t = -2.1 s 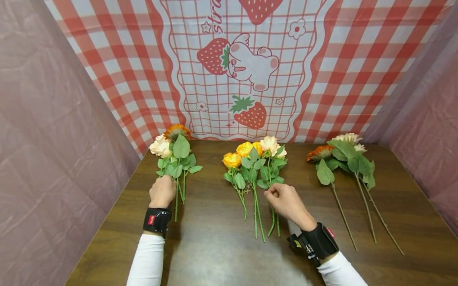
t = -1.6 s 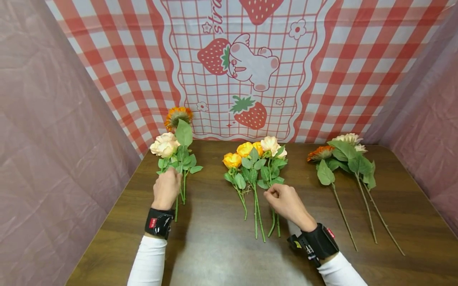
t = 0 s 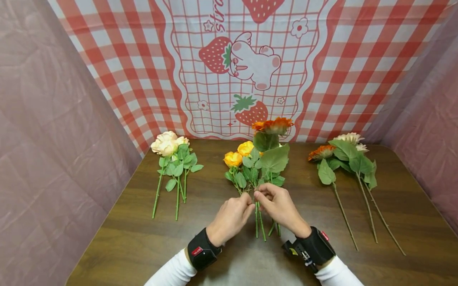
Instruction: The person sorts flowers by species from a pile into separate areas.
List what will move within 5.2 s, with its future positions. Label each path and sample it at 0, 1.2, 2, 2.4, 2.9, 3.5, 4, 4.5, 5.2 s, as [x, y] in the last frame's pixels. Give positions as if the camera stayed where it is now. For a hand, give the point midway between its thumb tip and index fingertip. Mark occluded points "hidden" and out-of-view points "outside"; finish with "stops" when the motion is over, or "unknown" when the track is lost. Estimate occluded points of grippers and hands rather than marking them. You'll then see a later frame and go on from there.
orange sunflower: [268, 159] [320, 151] [332, 158] [336, 158] [337, 158] [334, 158] [333, 158] [321, 167] [317, 169]
right hand: [259, 193] [323, 175] [336, 185] [342, 186] [343, 187] [341, 187] [340, 187] [334, 190] [334, 198]

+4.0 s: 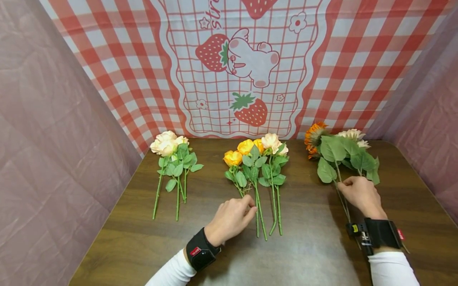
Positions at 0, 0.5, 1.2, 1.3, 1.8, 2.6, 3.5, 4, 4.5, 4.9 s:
orange sunflower: [333, 156] [322, 165] [318, 167] [318, 167] [313, 169] stops
left hand: [259, 207] [260, 208] [260, 208] [260, 208] [259, 209] [259, 208] [230, 190] [183, 175] [162, 188] [158, 187]
right hand: [341, 185] [335, 188] [335, 196] [335, 196] [335, 197] [334, 197] [327, 189] [304, 194] [298, 197] [299, 197]

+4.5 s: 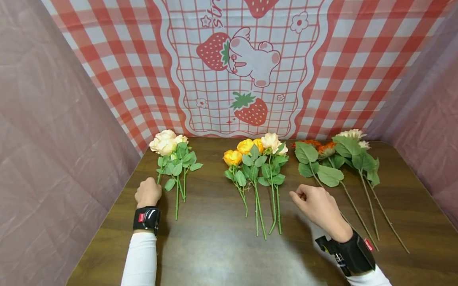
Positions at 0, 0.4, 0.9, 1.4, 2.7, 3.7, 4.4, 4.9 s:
cream rose: [162, 164] [160, 161] [159, 151] [168, 144] [262, 165] [271, 165] [261, 170] [258, 171]
left hand: [161, 187] [158, 186] [158, 179] [167, 171] [262, 211] [260, 205] [260, 208] [261, 211]
right hand: [298, 197] [299, 197] [299, 197] [298, 198] [260, 212] [270, 195] [268, 194] [263, 201]

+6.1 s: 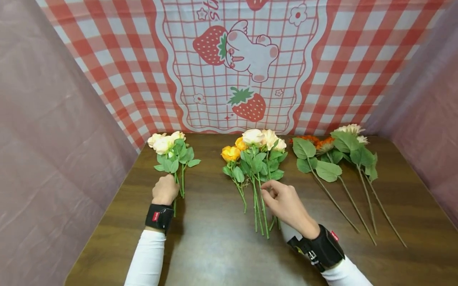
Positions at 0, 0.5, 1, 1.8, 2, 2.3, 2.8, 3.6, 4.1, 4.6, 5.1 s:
cream rose: [172, 164] [167, 162] [176, 148] [230, 143] [243, 154] [248, 157] [262, 157] [262, 161] stops
left hand: [179, 185] [175, 184] [183, 175] [235, 186] [246, 195] [248, 194] [248, 192] [247, 192] [244, 191] [194, 179] [187, 183]
right hand: [266, 189] [268, 191] [265, 194] [248, 205] [245, 212] [250, 212] [266, 200] [268, 200] stops

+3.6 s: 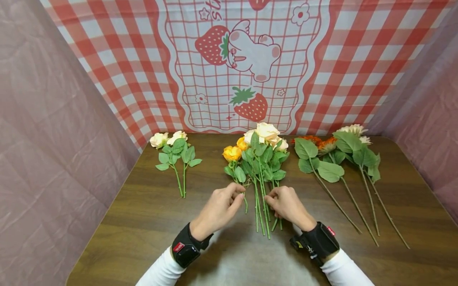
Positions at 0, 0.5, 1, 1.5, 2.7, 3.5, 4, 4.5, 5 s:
cream rose: [185, 156] [185, 156] [185, 156] [184, 153] [213, 133] [252, 150] [255, 152] [269, 158] [268, 159]
left hand: [248, 192] [245, 191] [195, 179] [188, 183] [219, 176] [253, 199] stops
right hand: [269, 200] [269, 197] [269, 197] [270, 197] [262, 201] [253, 198] [258, 197] [271, 197] [270, 206]

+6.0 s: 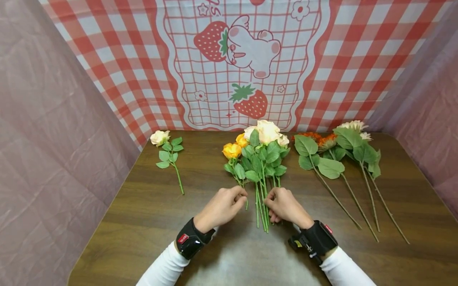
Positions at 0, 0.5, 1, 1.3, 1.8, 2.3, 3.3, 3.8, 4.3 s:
cream rose: [170, 155] [170, 155] [170, 155] [169, 155] [178, 145] [225, 135] [264, 152] [262, 156] [258, 160]
left hand: [251, 196] [244, 191] [187, 180] [183, 183] [194, 178] [235, 184] [260, 194] [249, 186] unknown
right hand: [269, 202] [268, 198] [270, 198] [268, 199] [265, 196] [262, 188] [267, 187] [271, 192] unknown

